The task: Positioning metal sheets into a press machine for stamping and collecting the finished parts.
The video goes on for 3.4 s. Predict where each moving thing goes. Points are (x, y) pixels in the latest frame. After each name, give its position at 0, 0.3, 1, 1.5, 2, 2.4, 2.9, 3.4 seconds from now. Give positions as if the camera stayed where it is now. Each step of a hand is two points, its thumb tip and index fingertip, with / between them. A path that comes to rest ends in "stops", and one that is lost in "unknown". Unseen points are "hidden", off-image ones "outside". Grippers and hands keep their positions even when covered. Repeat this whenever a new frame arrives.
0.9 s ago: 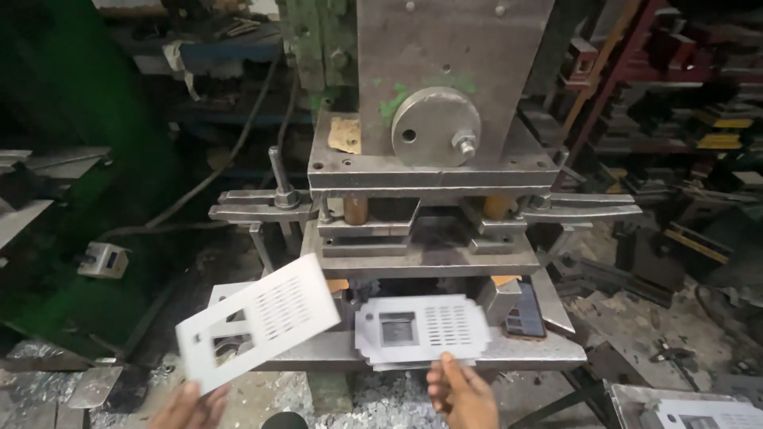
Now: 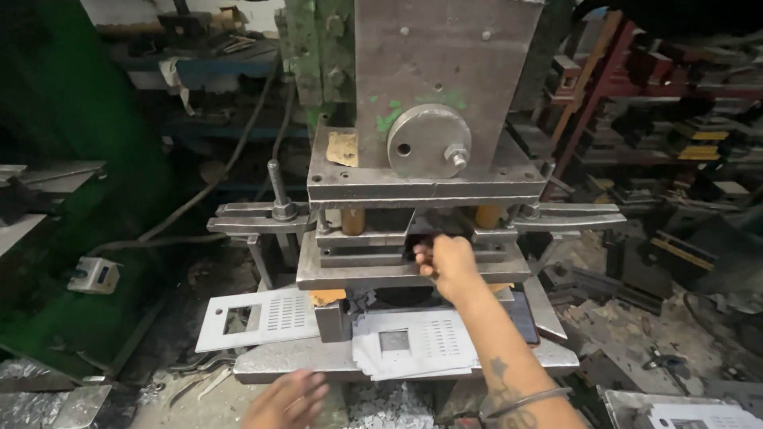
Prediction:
slotted metal sheet with window cutout: (432, 231) (434, 230) (433, 236) (429, 231) (418, 335) stops
slotted metal sheet with window cutout: (263, 318) (263, 318) (259, 314) (256, 324) (255, 331) (424, 274) (431, 226) (437, 231)
left hand: (293, 378)/(306, 376) (184, 388)/(198, 384) (188, 349)/(201, 357) unknown
right hand: (432, 238)/(420, 243) (429, 245)/(420, 242) (430, 251)/(417, 248) (431, 247)/(424, 251) (446, 370)/(434, 383) (428, 314)/(416, 309) (425, 241)/(412, 246) (431, 249)/(421, 245)

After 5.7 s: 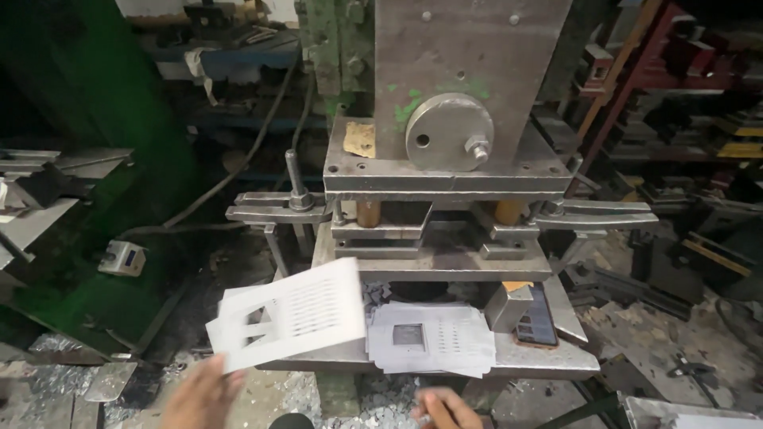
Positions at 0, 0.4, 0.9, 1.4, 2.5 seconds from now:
slotted metal sheet with window cutout: (290, 315) (447, 241) (450, 225) (450, 229) (433, 259)
left hand: (212, 362)/(227, 359) (368, 270)/(391, 271) unknown

